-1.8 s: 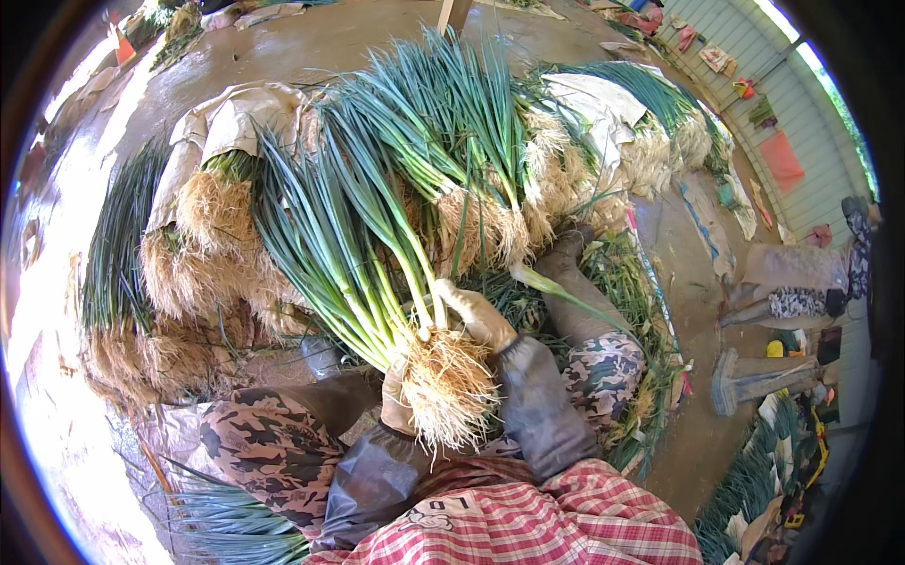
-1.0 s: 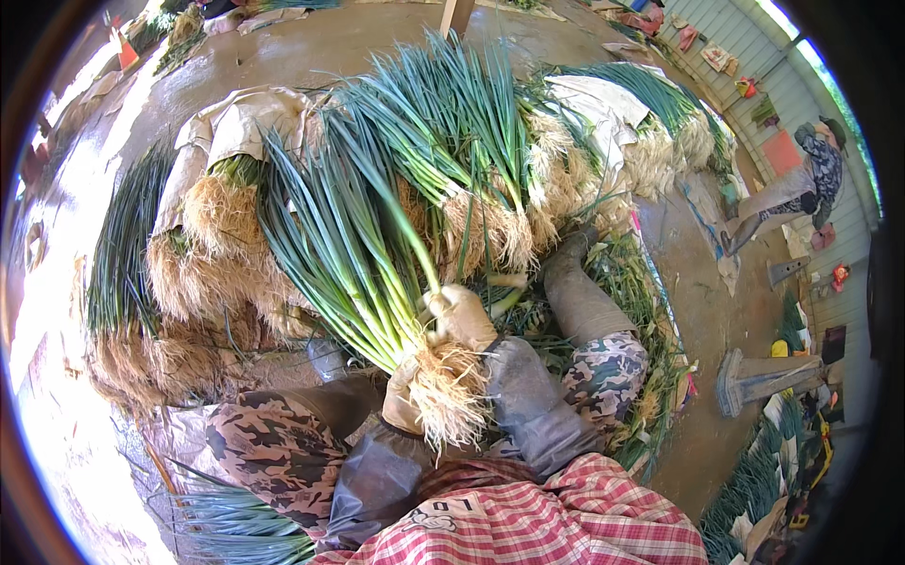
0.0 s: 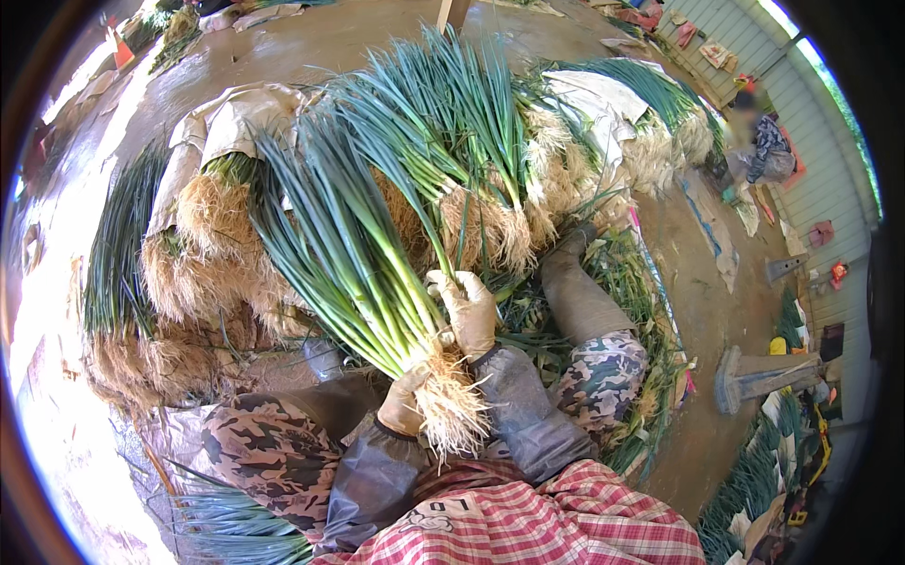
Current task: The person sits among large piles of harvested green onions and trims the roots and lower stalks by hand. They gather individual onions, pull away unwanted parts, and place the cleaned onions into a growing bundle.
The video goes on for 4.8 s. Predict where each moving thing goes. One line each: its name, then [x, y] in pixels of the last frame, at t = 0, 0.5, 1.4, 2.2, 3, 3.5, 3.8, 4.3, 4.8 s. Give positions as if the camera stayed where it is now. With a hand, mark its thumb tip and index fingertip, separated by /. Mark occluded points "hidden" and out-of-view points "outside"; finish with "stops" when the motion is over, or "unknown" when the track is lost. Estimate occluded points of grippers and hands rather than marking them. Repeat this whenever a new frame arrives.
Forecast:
thick bunch of green onions: [368, 285] [361, 291] [363, 293] [360, 285] [401, 305] [306, 380] [83, 503] [249, 530] [263, 527]
left hand: [422, 367]/[442, 349] [405, 368]/[432, 340] [403, 361]/[428, 336] [394, 359]/[426, 326] [370, 347]/[405, 325] [285, 295]/[326, 257] unknown
right hand: [444, 280]/[439, 275] [503, 289]/[482, 298] [496, 272]/[502, 237] [515, 340]/[522, 340] [479, 388]/[471, 359] [529, 374]/[514, 378] [571, 341]/[560, 366] [478, 354]/[478, 373] [480, 353]/[481, 341]

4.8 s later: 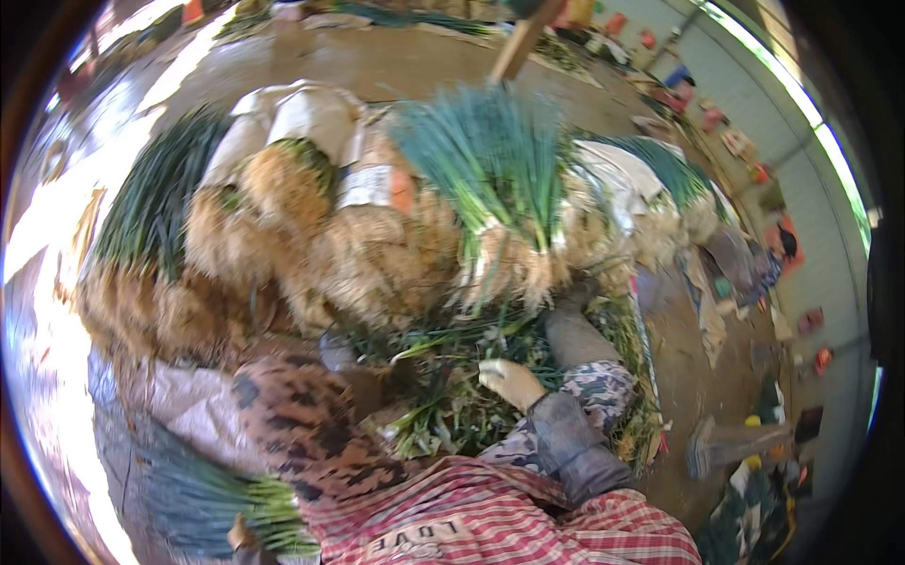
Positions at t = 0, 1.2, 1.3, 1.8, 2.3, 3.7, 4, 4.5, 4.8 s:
slimmer bunch of green onions: hidden [464, 296] [471, 298] [486, 301] [480, 299] [485, 308] [498, 317] stops
left hand: [255, 509]/[250, 505] [484, 355]/[486, 360] [491, 358]/[494, 363] [499, 367]/[497, 359] [503, 361]/[516, 372] [490, 356]/[504, 356] [497, 370]/[517, 373] [479, 359]/[505, 369] [474, 353]/[503, 360]
right hand: [494, 376]/[496, 368] [507, 326]/[497, 331] [512, 328]/[500, 333] [550, 355]/[540, 360] [562, 267]/[570, 278] [548, 344]/[530, 351] [506, 300]/[483, 312] [534, 352]/[521, 360] [525, 325]/[501, 330]

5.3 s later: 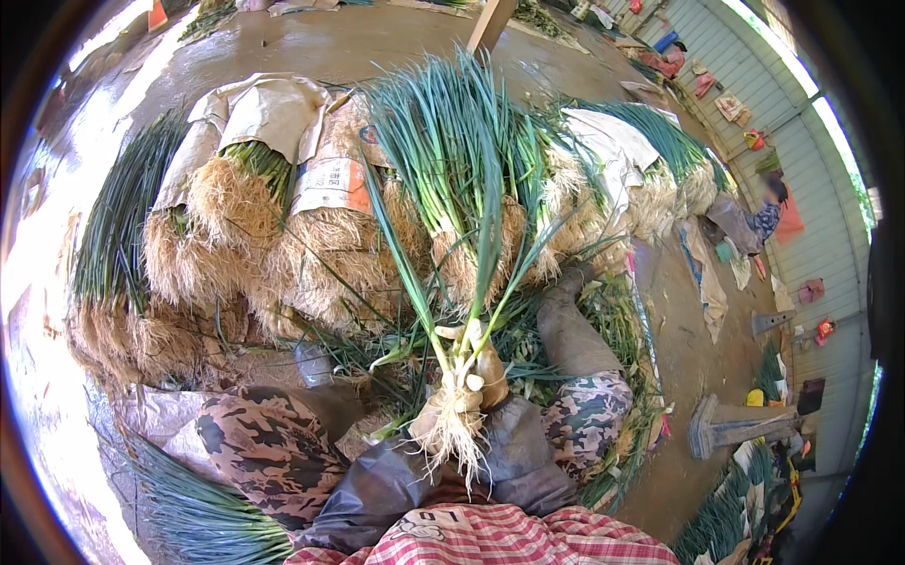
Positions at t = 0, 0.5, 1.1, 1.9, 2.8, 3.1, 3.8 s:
slimmer bunch of green onions: [460, 322] [448, 314] [371, 311] [393, 310] [417, 310] stops
left hand: [442, 379]/[474, 379] [450, 375]/[465, 371] [437, 356]/[445, 338] [447, 365]/[444, 363] [447, 369]/[459, 365] [463, 379]/[466, 378] [453, 383]/[467, 375]
right hand: [477, 326]/[442, 338] [576, 356]/[551, 367] [459, 270]/[472, 276] [462, 279]/[460, 291] [591, 332]/[564, 330] [466, 284]/[476, 257] [507, 369]/[511, 375]

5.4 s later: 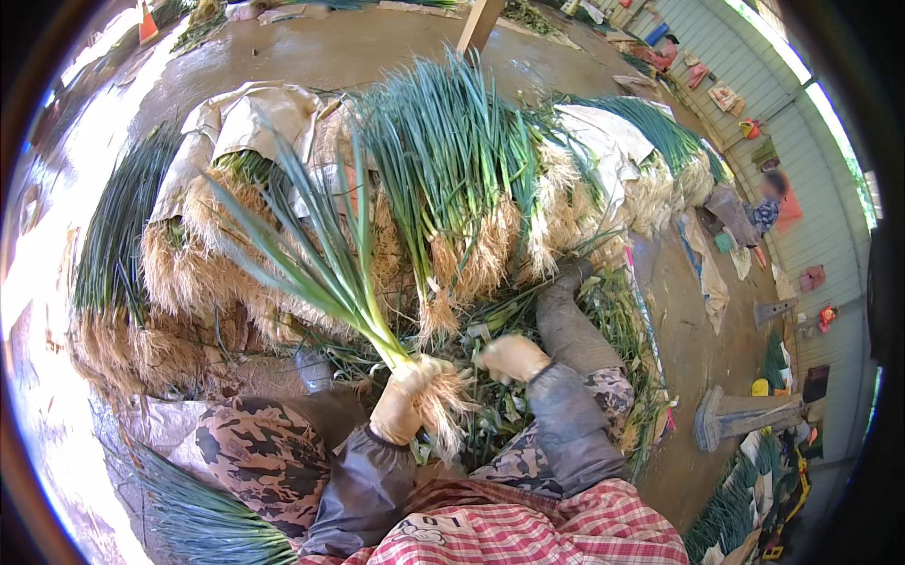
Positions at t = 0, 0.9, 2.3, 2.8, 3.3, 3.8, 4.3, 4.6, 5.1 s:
slimmer bunch of green onions: [361, 311] [378, 317] [401, 326] [388, 315] [407, 320] [403, 321] [404, 321] [372, 309] [352, 298]
left hand: [428, 371]/[436, 374] [446, 370]/[451, 363] [465, 389]/[468, 373] [449, 372]/[450, 365] [467, 386]/[469, 372] [460, 383]/[461, 377] [448, 378]/[456, 373] [390, 388]/[414, 360] [422, 359]/[429, 344]
right hand: [496, 327]/[496, 342] [446, 309]/[429, 324] [533, 238]/[515, 236] [459, 316]/[454, 316] [529, 298]/[517, 298] [447, 319]/[441, 331] [531, 320]/[508, 335] [451, 409]/[459, 410] [435, 239]/[453, 240]

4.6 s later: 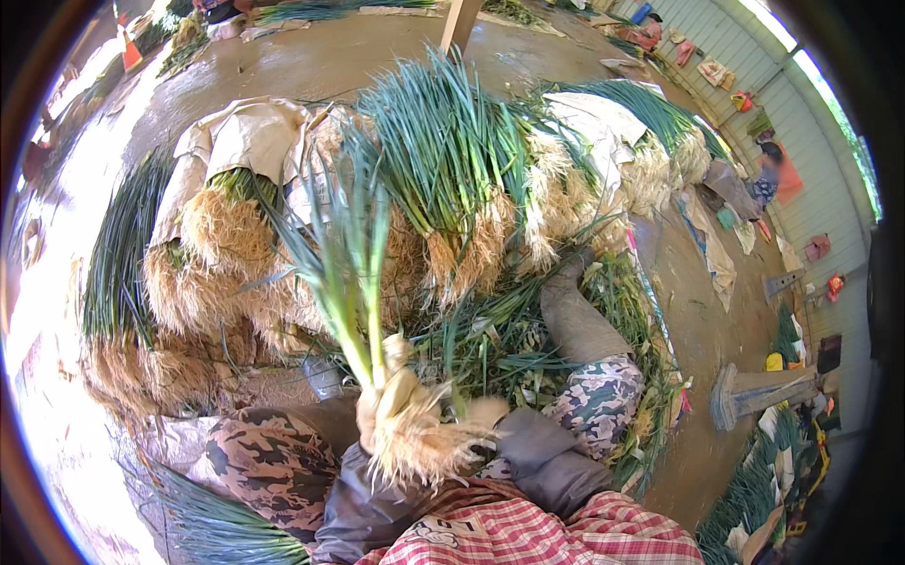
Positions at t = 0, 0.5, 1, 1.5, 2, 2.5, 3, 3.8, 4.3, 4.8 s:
left hand: [381, 393]/[402, 364] [416, 362]/[422, 347] [434, 365]/[433, 354] [429, 363]/[428, 352] [425, 367]/[443, 362] [413, 384]/[431, 353] [416, 360]/[422, 343] [420, 372]/[426, 355] [423, 366]/[417, 343] [429, 364]/[433, 351]
right hand: [456, 408]/[464, 409] [420, 242]/[439, 241] [406, 314]/[409, 313] [464, 336]/[463, 352] [436, 297]/[423, 307] [474, 390]/[483, 389] [419, 283]/[429, 289] [529, 299]/[518, 303] [432, 285]/[436, 295] [466, 330]/[460, 343]

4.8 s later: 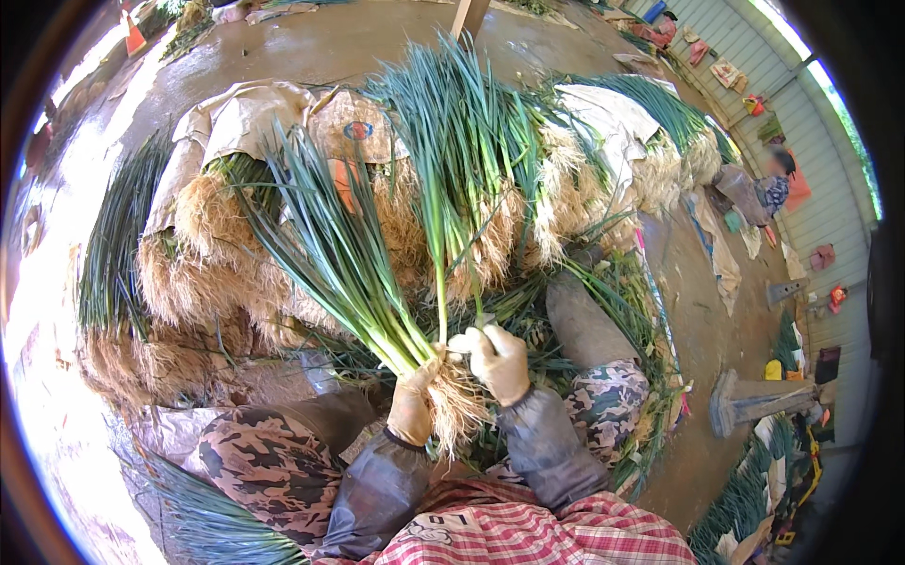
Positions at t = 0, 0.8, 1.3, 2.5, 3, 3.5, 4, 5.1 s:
slimmer bunch of green onions: [371, 308] [367, 305] [367, 300] [384, 309] [386, 312] [385, 310] [386, 306] [394, 314]
left hand: [435, 362]/[439, 349] [423, 360]/[440, 339] [419, 363]/[421, 334] [416, 367]/[444, 346] [429, 371]/[446, 362] [438, 373]/[441, 361] [445, 374]/[447, 358] [444, 371]/[448, 362]
right hand: [474, 329]/[467, 342] [485, 324]/[496, 313] [439, 273]/[443, 280] [452, 320]/[428, 341] [484, 328]/[496, 327] [445, 361]/[443, 360] [566, 287]/[546, 284] [449, 294]/[453, 300]

